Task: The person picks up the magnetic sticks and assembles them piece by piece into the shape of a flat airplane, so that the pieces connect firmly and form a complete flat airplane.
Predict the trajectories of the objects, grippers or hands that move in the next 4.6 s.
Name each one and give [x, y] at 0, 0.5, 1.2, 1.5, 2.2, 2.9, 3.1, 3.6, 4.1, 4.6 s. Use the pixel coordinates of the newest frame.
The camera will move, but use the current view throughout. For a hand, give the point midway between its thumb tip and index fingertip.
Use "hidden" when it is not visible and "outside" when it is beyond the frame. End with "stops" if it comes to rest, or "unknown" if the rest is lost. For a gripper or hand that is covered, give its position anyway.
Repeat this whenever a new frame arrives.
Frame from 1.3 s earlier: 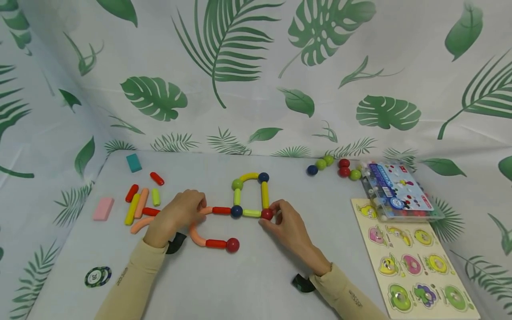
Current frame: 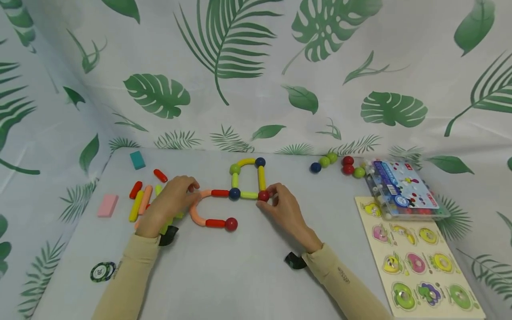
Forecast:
short lime green stick: [174, 213] [174, 213] [179, 206] [181, 207] [178, 204] [180, 201] [180, 198] [188, 202] [210, 226] [221, 238]
left hand: [208, 192] [175, 201] [193, 208] [194, 207] [182, 207] [184, 204] [185, 202] [194, 211] [214, 234] [229, 247]
right hand: [271, 197] [271, 197] [272, 197] [272, 198] [272, 198] [272, 198] [272, 198] [272, 197] [272, 198] [257, 217]

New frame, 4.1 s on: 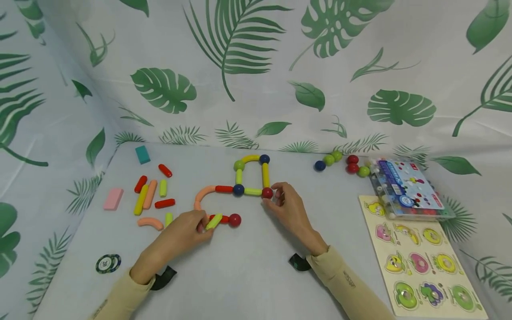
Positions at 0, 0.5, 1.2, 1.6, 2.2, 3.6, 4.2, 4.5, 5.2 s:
short lime green stick: [214, 222] [225, 234] [233, 233] [235, 237] [231, 231] stops
dark blue ball: [320, 165] [320, 165] [320, 165] [320, 165] [320, 165] [320, 165] [321, 165] [321, 167] [267, 201]
left hand: [218, 230] [233, 243] [241, 240] [244, 240] [224, 221] [223, 216] [227, 217] stops
right hand: [276, 195] [260, 214] [248, 221] [248, 222] [258, 212] [308, 171] [329, 164] [330, 167] [278, 203]

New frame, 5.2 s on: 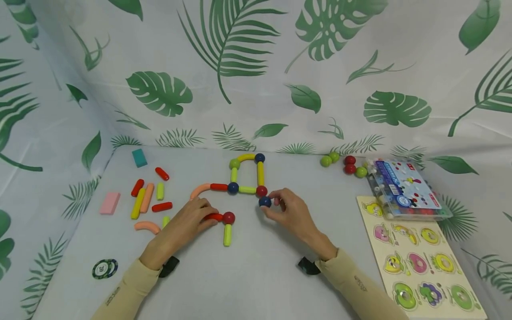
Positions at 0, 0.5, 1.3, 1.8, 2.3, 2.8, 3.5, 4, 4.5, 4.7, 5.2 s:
dark blue ball: [265, 203] [231, 248] [227, 252] stops
curved peach stick: [147, 226] [147, 226] [147, 226] [147, 226] [147, 226] [147, 226] [148, 225] [148, 223] [199, 215] [236, 218] [256, 230]
left hand: [227, 220] [227, 219] [240, 218] [240, 218] [192, 196] [145, 199] [157, 223] [159, 225] [206, 218] [242, 221] [262, 231]
right hand: [275, 205] [241, 250] [238, 254] [238, 253] [248, 241] [261, 228] [264, 223] [267, 220] [272, 216] [277, 212] [279, 212]

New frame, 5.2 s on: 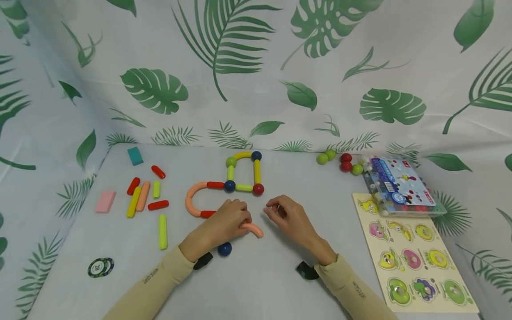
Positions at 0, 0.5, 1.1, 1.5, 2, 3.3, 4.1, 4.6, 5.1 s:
curved peach stick: [252, 228] [252, 228] [254, 223] [255, 222] [255, 223] [243, 260] stops
left hand: [258, 229] [234, 232] [234, 238] [233, 236] [237, 237] stops
right hand: [275, 209] [261, 231] [264, 224] [266, 223] [265, 226] [255, 263] [255, 262] [292, 198] [329, 159]

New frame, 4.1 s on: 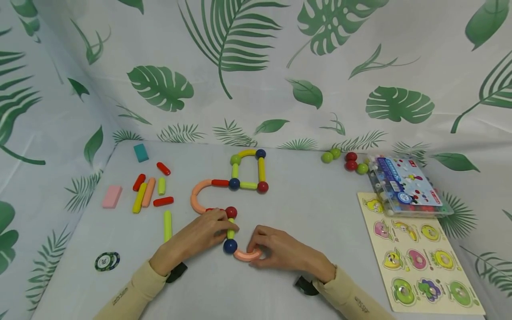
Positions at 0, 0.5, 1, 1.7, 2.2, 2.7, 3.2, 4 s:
green ball: [327, 157] [327, 157] [327, 158] [326, 160] [309, 180] [274, 220] [265, 245] [264, 244]
left hand: [241, 233] [241, 234] [242, 234] [249, 244] [251, 259] [252, 258] [251, 257] [231, 231]
right hand: [259, 259] [297, 196] [333, 158] [333, 160] [315, 180] [283, 222] [272, 247] [271, 247]

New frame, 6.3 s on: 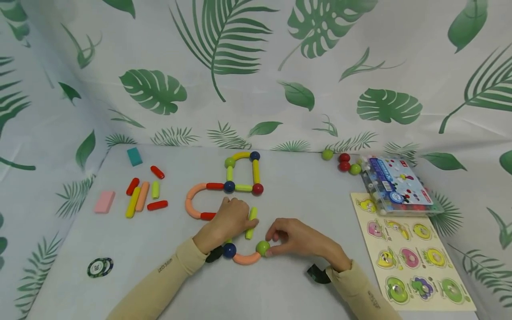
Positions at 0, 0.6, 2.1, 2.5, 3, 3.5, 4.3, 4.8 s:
long lime green stick: [252, 223] [254, 221] [260, 222] [261, 224] stops
red ball: [344, 166] [344, 166] [344, 166] [344, 166] [344, 166] [344, 166] [343, 166] [300, 182]
left hand: [258, 223] [262, 223] [266, 223] [268, 227] [267, 227] [236, 206] [236, 213] [239, 213]
right hand: [275, 246] [274, 247] [275, 246] [275, 248] [284, 232] [341, 171] [352, 166] [310, 184]

